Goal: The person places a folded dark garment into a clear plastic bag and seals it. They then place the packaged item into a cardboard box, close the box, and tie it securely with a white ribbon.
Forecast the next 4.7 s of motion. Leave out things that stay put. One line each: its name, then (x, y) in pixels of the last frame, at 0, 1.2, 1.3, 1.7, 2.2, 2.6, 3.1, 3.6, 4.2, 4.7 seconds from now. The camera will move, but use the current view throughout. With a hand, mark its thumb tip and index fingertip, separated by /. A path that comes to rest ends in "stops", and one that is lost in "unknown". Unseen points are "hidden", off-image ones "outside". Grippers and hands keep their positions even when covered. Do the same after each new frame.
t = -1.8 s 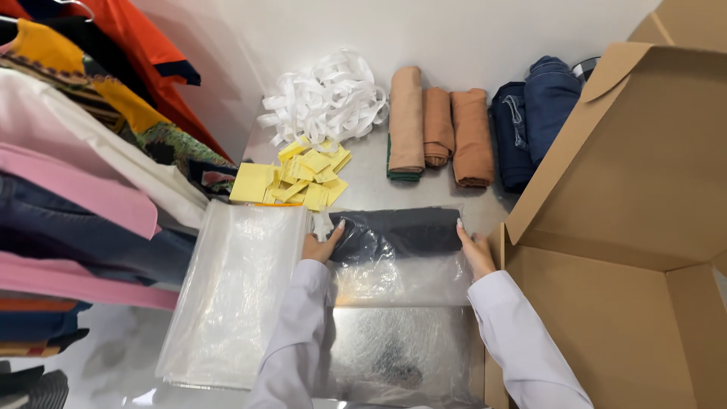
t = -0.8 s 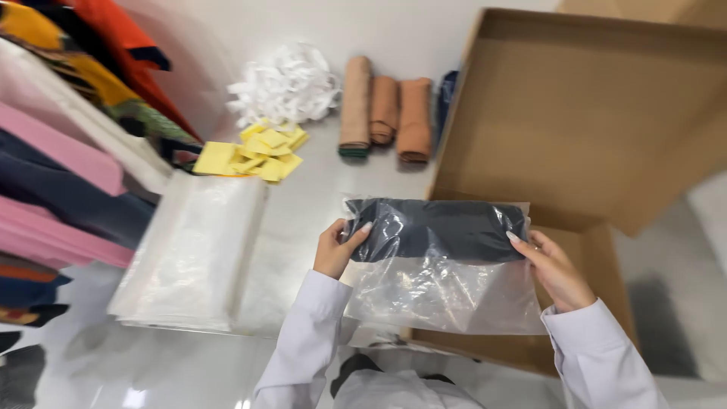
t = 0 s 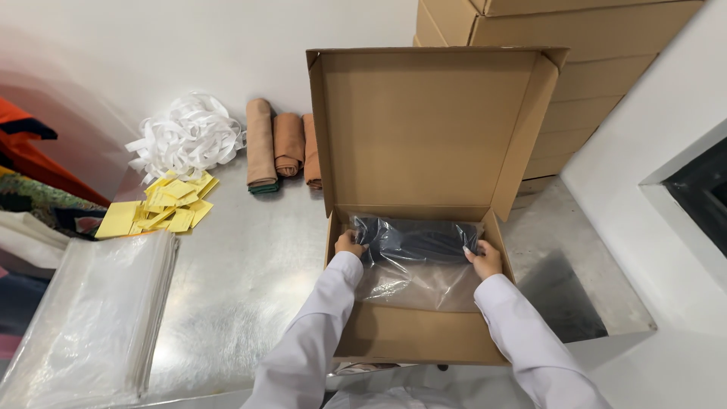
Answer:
dark garment in clear plastic bag: (416, 252) (401, 250) (401, 250) hidden hidden hidden hidden hidden hidden hidden
brown cardboard box with hinged lid: (423, 222) (418, 242) (415, 249) (410, 244) (408, 235) (400, 224) (401, 230) stops
left hand: (368, 245)/(360, 235) (316, 212)/(308, 213) (309, 219)/(302, 216) (290, 230)/(275, 211) (286, 268)/(290, 245) (317, 293)/(299, 254) (329, 295)/(316, 263) (335, 286)/(313, 260) stops
right hand: (461, 248)/(471, 239) (501, 243)/(502, 229) (526, 233)/(505, 214) (527, 275)/(558, 231) (548, 306)/(517, 258) (503, 306)/(482, 270) (473, 314)/(478, 269) (468, 293)/(479, 266) (461, 295)/(479, 266) (458, 295)/(477, 264)

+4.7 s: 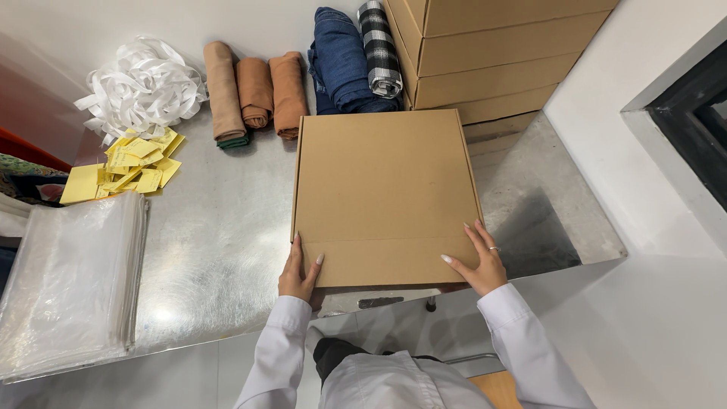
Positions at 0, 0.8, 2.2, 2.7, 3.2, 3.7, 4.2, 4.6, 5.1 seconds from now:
brown cardboard box with hinged lid: (385, 195) (388, 183) (274, 208) (266, 203) stops
long white ribbon: hidden hidden hidden hidden hidden (173, 97) (135, 121) (154, 130) (165, 144)
left hand: (322, 257)/(298, 232) (327, 260)/(299, 238) (167, 278)/(172, 268) (47, 183)/(51, 176) (71, 151)/(81, 151) (134, 132)/(144, 133) (116, 102)/(146, 112) (154, 128)/(162, 131) (66, 188)/(73, 188)
right hand: (445, 259)/(464, 227) (437, 256)/(464, 229) (341, 187)/(350, 168) (197, 148)/(198, 143) (188, 104)/(198, 101) (167, 93)/(173, 93) (131, 128)/(136, 121) (150, 117)/(154, 137) (222, 86)/(222, 86)

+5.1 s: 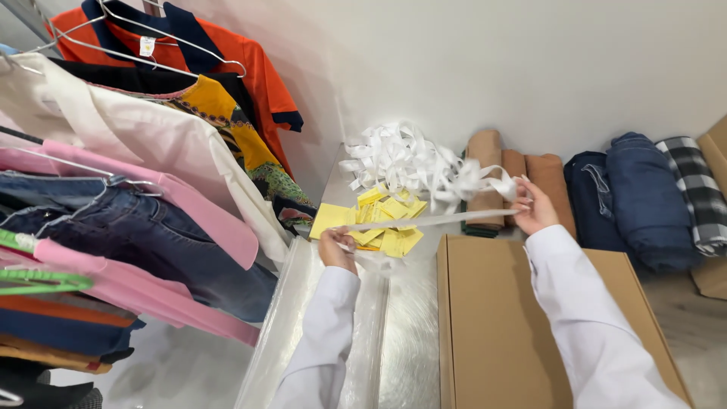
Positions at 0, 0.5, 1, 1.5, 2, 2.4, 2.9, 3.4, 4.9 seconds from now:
long white ribbon: (443, 218) (467, 274) (540, 334) (623, 369) (622, 381) (610, 387) outside outside outside
left hand: (338, 229)/(344, 231) (462, 232)/(477, 245) (495, 255)/(504, 263) (689, 387)/(694, 407) outside (487, 342)/(498, 349) (451, 398)/(468, 399) outside outside
right hand: (519, 179)/(514, 178) (483, 291)/(474, 302) (603, 351)/(587, 354) (646, 358)/(624, 355) (651, 351)/(623, 329) outside/(723, 379) outside outside outside

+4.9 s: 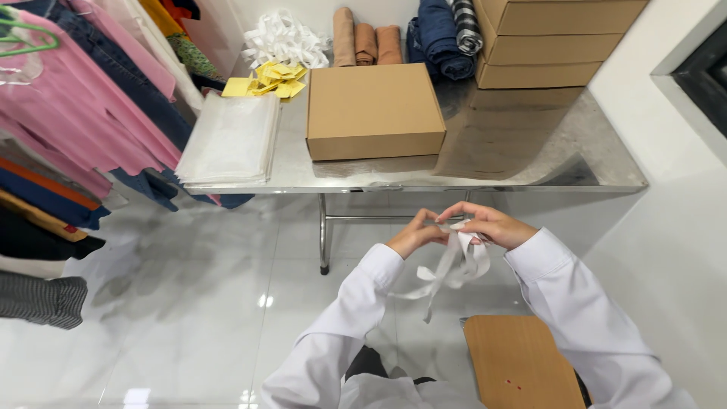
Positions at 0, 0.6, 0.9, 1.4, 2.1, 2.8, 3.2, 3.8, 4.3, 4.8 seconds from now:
long white ribbon: (457, 254) (419, 230) (403, 198) (405, 152) (389, 165) (407, 155) (403, 157) (391, 145) (383, 131) (385, 110)
left hand: (445, 232)/(445, 224) (412, 210)/(411, 204) (406, 180)/(405, 177) (372, 150)/(368, 146) (332, 159)/(333, 167) (406, 151)/(407, 160) (360, 149)/(356, 159) (333, 136)/(329, 148) (325, 126)/(322, 134) (328, 111)/(323, 117)
right hand: (461, 229)/(443, 220) (439, 222)/(422, 203) (422, 182)/(415, 186) (421, 149)/(421, 156) (445, 160)/(443, 162) (415, 150)/(413, 150) (450, 156)/(449, 156) (454, 143)/(454, 148) (439, 124)/(444, 129) (438, 101)/(449, 105)

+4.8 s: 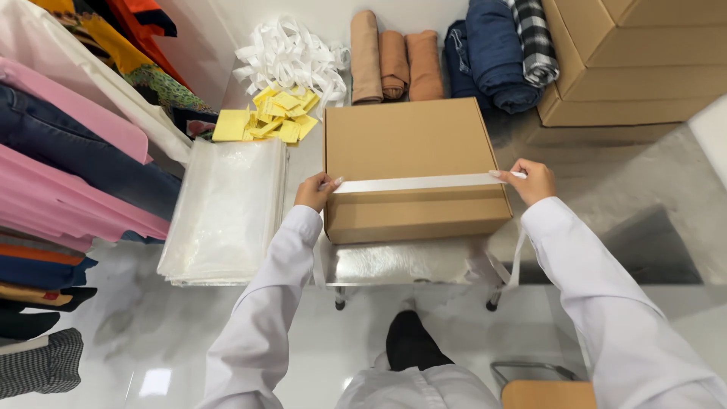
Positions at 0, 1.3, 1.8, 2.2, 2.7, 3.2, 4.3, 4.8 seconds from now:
brown cardboard box with hinged lid: (411, 168) (411, 168) (411, 168) (398, 185) (418, 165) (425, 83) (432, 87) (432, 87)
long white ribbon: (418, 182) (399, 175) (399, 181) (397, 182) (409, 149) (500, 146) (419, 142) (424, 139)
left hand: (339, 180)/(333, 186) (313, 169)/(314, 182) (315, 187)/(312, 193) (313, 192)/(312, 195) (322, 178)/(326, 180) (324, 135)/(328, 136) (414, 138)/(417, 141) (424, 136)/(428, 140)
right hand: (493, 173)/(509, 177) (482, 162)/(476, 166) (482, 179)/(482, 178) (482, 190)/(482, 188) (496, 173)/(488, 172) (502, 121)/(497, 119) (425, 136)/(424, 135) (425, 132)/(426, 131)

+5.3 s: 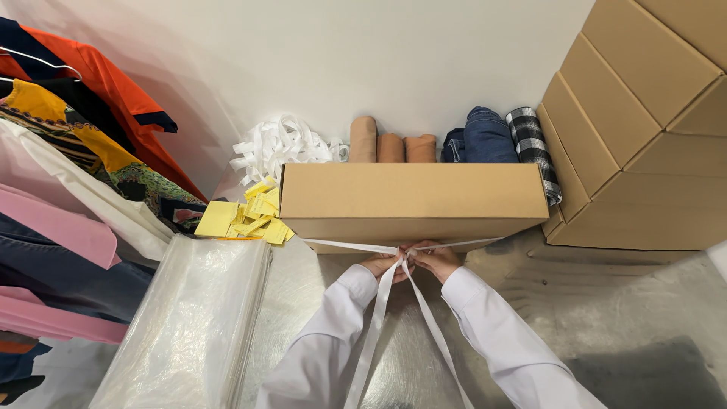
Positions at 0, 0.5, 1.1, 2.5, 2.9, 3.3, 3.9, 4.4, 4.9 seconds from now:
left hand: (404, 250)/(410, 251) (404, 244)/(405, 244) (407, 245)/(407, 244) (411, 252)/(405, 251) (408, 252)/(404, 247) (405, 252)/(400, 248) (402, 257)/(401, 258) (401, 276)/(408, 267) (401, 249)/(405, 254)
right hand: (407, 249)/(407, 246) (409, 246)/(406, 239) (390, 283)/(395, 273) (408, 256)/(413, 253) (407, 255)/(412, 253) (408, 261)/(409, 256) (411, 258)/(410, 256) (413, 254)/(412, 252) (413, 249)/(413, 248)

